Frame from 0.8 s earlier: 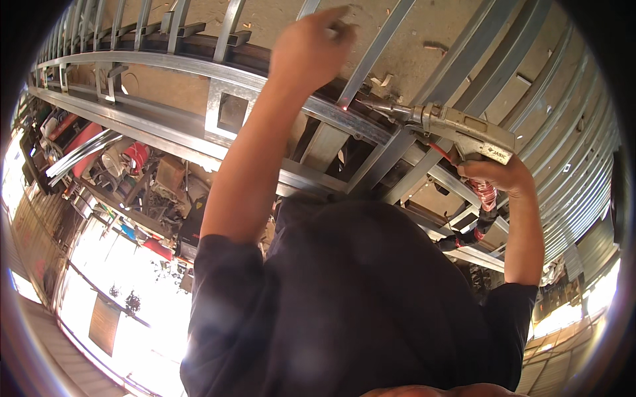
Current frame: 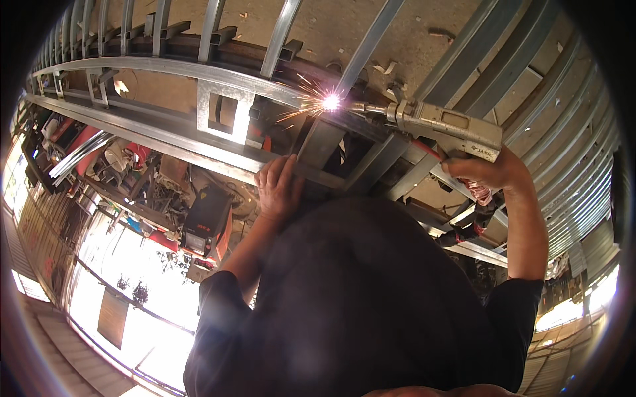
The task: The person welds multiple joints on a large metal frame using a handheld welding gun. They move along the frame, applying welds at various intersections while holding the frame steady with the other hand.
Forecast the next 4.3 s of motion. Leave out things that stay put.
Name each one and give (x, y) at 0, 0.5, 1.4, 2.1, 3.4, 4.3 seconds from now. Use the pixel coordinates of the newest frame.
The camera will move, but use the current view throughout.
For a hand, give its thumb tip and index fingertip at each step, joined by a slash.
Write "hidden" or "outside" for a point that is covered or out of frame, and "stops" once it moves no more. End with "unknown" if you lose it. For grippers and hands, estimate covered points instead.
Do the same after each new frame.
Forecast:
handheld laser welding gun: (449, 127) (450, 128) (498, 150) (410, 223) (228, 152) (233, 136)
left hand: (301, 178)/(293, 156) (300, 178)/(292, 155) (304, 170)/(295, 153) (306, 155)/(297, 145) (263, 107)/(213, 82) (248, 108)/(213, 82)
right hand: (450, 170)/(440, 137) (451, 170)/(440, 136) (480, 200)/(476, 159) (400, 244)/(401, 217) (245, 176)/(223, 139) (254, 156)/(225, 125)

